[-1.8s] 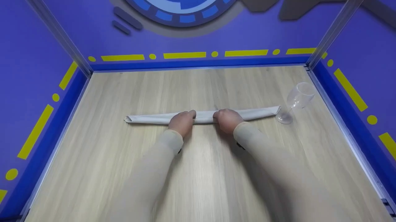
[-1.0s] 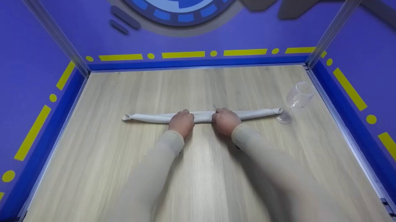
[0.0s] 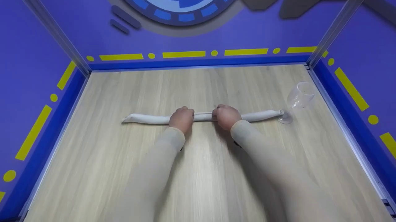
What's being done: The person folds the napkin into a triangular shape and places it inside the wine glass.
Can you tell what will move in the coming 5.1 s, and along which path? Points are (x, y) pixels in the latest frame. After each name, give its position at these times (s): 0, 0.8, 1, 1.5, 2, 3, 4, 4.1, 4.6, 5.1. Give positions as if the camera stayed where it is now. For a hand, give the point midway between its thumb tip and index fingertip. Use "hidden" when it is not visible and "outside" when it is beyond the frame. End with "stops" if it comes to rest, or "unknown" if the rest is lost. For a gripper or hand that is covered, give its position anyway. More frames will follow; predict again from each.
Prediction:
left hand: (194, 120) (192, 121) (193, 121) (193, 119) (192, 120) stops
right hand: (218, 120) (219, 122) (219, 121) (219, 120) (221, 121) (230, 121) stops

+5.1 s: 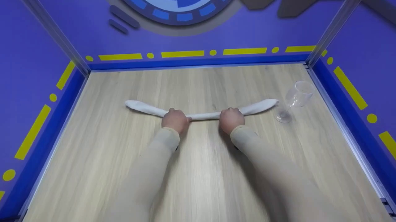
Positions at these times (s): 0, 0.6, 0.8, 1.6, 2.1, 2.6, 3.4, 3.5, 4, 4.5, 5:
white cloth napkin: (203, 117) (202, 117) (202, 117) (200, 119) (199, 120) (198, 121) (198, 121) (198, 121) (197, 122) stops
right hand: (228, 120) (223, 120) (223, 120) (221, 119) (218, 118) (216, 117) (216, 120) (217, 120) (214, 120) (210, 117) (207, 117)

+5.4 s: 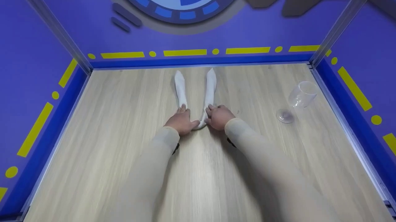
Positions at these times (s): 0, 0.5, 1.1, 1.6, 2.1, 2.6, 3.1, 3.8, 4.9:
white cloth napkin: (200, 123) (200, 120) (201, 112) (198, 106) (193, 101) stops
right hand: (207, 117) (205, 118) (204, 118) (206, 117) (204, 117) (203, 117) (202, 116) (213, 95) (310, 67)

